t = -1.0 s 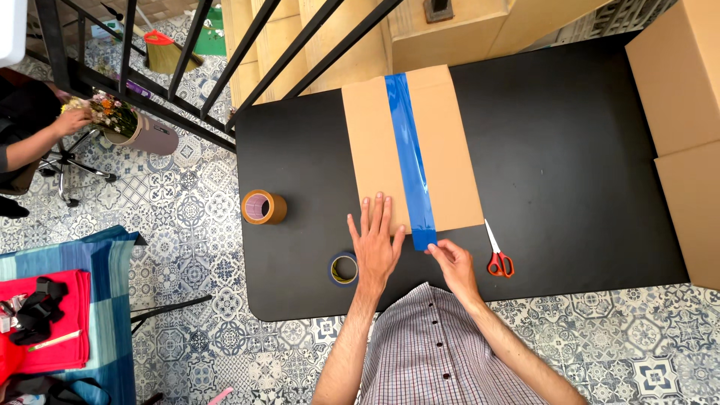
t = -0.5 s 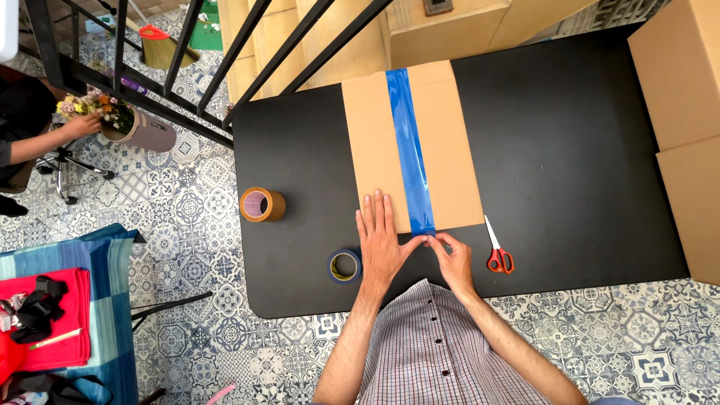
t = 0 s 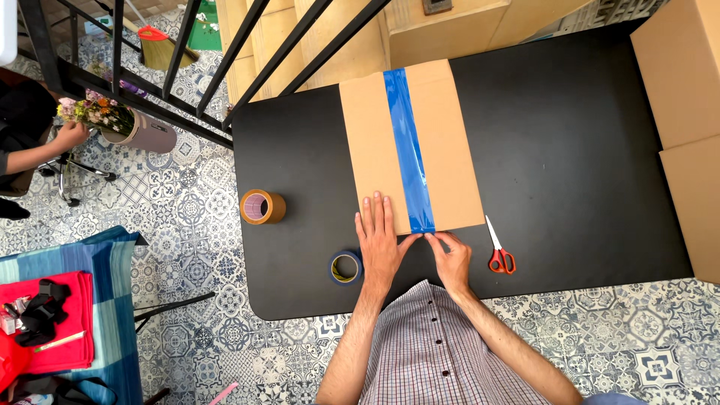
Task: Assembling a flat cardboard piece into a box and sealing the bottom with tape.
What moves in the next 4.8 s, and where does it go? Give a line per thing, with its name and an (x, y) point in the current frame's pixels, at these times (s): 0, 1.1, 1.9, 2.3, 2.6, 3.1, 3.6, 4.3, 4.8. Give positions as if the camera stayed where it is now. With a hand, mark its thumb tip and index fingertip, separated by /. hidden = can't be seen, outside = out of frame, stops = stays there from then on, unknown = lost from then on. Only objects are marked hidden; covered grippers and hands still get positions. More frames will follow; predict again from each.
left hand: (423, 235)/(388, 197) (429, 235)/(389, 198) (423, 233)/(388, 196) (422, 234)/(389, 199) (426, 258)/(391, 216) (382, 165)/(373, 141) (384, 167)/(376, 140) stops
right hand: (428, 235)/(426, 239) (431, 232)/(454, 217) (428, 235)/(453, 217) (429, 233)/(452, 217) (443, 247)/(451, 235) (410, 228)/(413, 196) (403, 225)/(403, 193) (394, 147)/(393, 114) (389, 102)/(389, 71)

